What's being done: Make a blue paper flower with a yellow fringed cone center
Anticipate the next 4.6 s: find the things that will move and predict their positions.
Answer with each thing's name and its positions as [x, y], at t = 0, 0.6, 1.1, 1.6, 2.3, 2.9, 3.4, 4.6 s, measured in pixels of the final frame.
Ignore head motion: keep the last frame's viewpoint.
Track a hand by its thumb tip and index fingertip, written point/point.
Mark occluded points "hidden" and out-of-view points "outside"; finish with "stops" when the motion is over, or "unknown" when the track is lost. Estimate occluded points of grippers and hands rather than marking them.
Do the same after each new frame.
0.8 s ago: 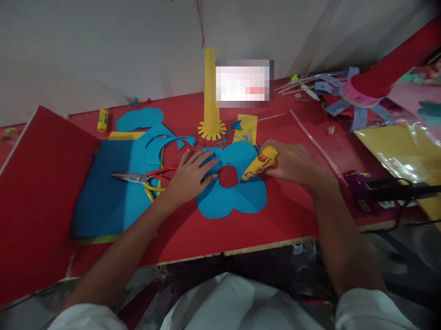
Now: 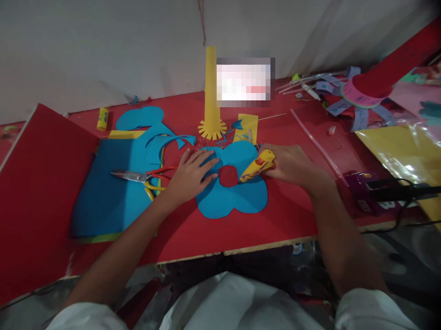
yellow hot glue gun: [258, 165] [250, 170] [245, 171] [242, 172] [241, 170] [240, 170] [240, 171] [239, 164]
left hand: [216, 174]/[219, 162] [216, 174]/[219, 162] [211, 168]/[215, 158] stops
right hand: [258, 168]/[258, 158] [256, 170]/[252, 168] [251, 170]/[248, 170] [247, 171]/[243, 170] [245, 168]/[242, 165] [244, 168]/[243, 166] [244, 169]/[242, 167] [245, 163]/[243, 163]

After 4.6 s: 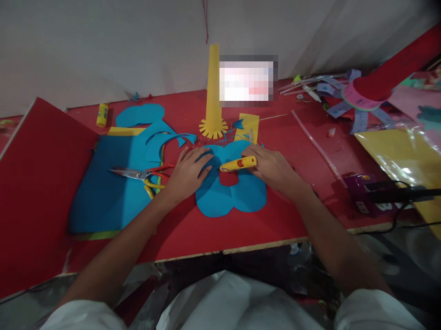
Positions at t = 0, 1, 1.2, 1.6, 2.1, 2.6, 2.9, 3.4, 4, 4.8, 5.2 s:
yellow hot glue gun: [239, 163] [239, 160] [241, 159] [246, 156] [258, 148] [246, 154] [243, 157] [238, 163] [239, 172] [256, 151] [283, 126]
left hand: [210, 165]/[214, 158] [210, 166]/[214, 158] [210, 166]/[214, 158] [209, 167]/[214, 158] [209, 167]/[213, 157] [209, 166]/[214, 158] [209, 167]/[215, 158] [208, 166]/[214, 158] [208, 166]/[214, 159] [202, 161]/[204, 145] [202, 162]/[205, 142]
right hand: [245, 163]/[243, 163] [245, 160]/[240, 156] [247, 160]/[242, 154] [254, 159]/[248, 152] [260, 156]/[256, 145] [252, 161]/[249, 149] [247, 160]/[245, 154] [243, 164]/[241, 160] [241, 170]/[242, 169] [253, 161]/[259, 158] [288, 120]/[288, 142]

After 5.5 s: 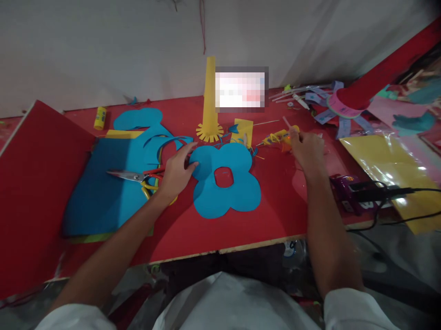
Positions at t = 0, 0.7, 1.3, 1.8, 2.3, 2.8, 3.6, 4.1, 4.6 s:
yellow hot glue gun: [283, 137] [294, 138] stops
blue paper flower cutout: [225, 180] [222, 175] [232, 180] [239, 197] [243, 202] [242, 202] [242, 201] [242, 201] [240, 195]
yellow fringed paper cone: [210, 103] [210, 103] [210, 103] [211, 101] [216, 113] [213, 136] [216, 136] stops
left hand: [197, 162]/[197, 144] [194, 156]/[192, 143] [192, 148]/[191, 142] [220, 106]/[202, 78] [224, 120]/[219, 99] [224, 144]/[217, 125] [221, 152]/[215, 125] [224, 156]/[217, 128] [220, 223]/[228, 222]
right hand: [290, 130]/[289, 146] [245, 147]/[247, 139] [247, 151]/[257, 157] [246, 163]/[255, 167] [248, 168]/[254, 173] [249, 167]/[258, 171] [248, 167]/[258, 170] [248, 166]/[258, 170] [249, 163]/[257, 166]

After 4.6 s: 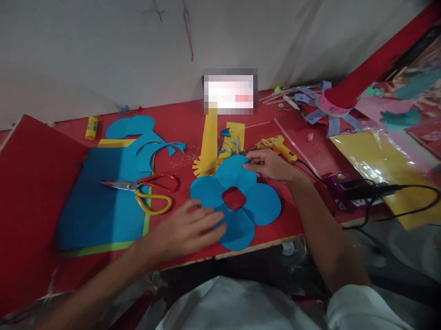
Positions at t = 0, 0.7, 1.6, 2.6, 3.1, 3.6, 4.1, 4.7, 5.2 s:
blue paper flower cutout: [235, 199] [233, 202] [250, 159] [211, 112] [211, 137] [212, 155] [211, 161] [210, 166] [209, 167]
left hand: [214, 229]/[222, 229] [239, 256]/[245, 250] unknown
right hand: [241, 168]/[250, 170] [239, 172]/[247, 173] [259, 162]/[256, 162] [261, 98]/[262, 114] [242, 115]/[251, 128] [236, 133]/[243, 142] [231, 143]/[236, 148] [230, 150]/[233, 153] [232, 154]/[235, 146]

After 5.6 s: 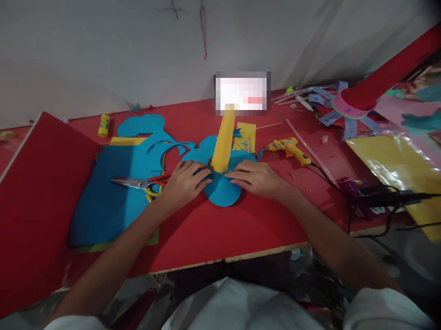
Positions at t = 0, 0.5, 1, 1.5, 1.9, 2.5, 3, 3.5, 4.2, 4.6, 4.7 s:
wooden pencil: [249, 146] [249, 146] [249, 146] [249, 146] [249, 146] [247, 142] [257, 129] [244, 154] [237, 153] [256, 143] [264, 138]
left hand: [210, 179]/[210, 174] [211, 183]/[210, 177] [213, 172]/[214, 156] [239, 153]/[229, 112] [250, 133]/[229, 137] [251, 140]/[231, 144] [248, 133]/[229, 142] [252, 132]/[231, 140] [252, 128]/[231, 137] [250, 125]/[233, 134] [256, 128]/[237, 130]
right hand: [232, 182]/[225, 178] [229, 187]/[224, 182] [232, 173]/[230, 162] [245, 158]/[239, 157] [255, 144]/[256, 150] [247, 143]/[251, 144] [253, 130]/[252, 136] [235, 153]/[242, 161] [231, 153]/[237, 161] [248, 140]/[248, 146] [257, 136]/[254, 142]

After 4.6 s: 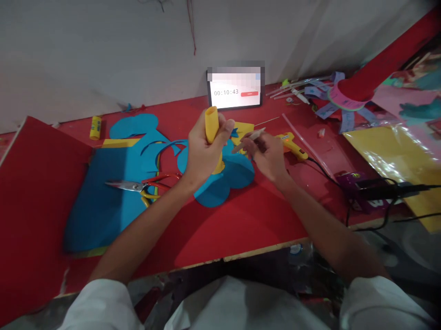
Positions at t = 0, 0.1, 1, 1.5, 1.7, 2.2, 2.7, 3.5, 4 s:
blue paper flower cutout: [217, 171] [218, 169] [215, 175] [217, 171] [214, 166] [204, 155] [204, 151] [218, 166] [216, 168]
yellow fringed paper cone: [214, 139] [215, 140] [215, 147] [211, 138] [196, 123] [158, 111] [148, 109] [210, 132] [209, 136]
wooden pencil: [249, 140] [257, 135] [232, 150] [247, 140] [253, 138] [245, 144] [247, 145] [281, 126] hidden
small yellow paper piece: [244, 133] [244, 133] [244, 133] [244, 133] [244, 133] [244, 133] [244, 133] [254, 139] [260, 143]
left hand: [240, 122]/[225, 132] [245, 125]/[229, 128] [246, 137]/[229, 139] [232, 122]/[222, 127] [213, 100]/[210, 112] [131, 58]/[154, 88] [109, 64]/[134, 86] [222, 118]/[221, 120] [233, 115]/[223, 125]
right hand: [242, 138]/[242, 144] [251, 133]/[249, 139] [225, 155]/[229, 161] [240, 141]/[240, 146] [248, 137]/[249, 143] [236, 147]/[242, 154] [235, 147]/[238, 160] [266, 125]/[266, 137] unknown

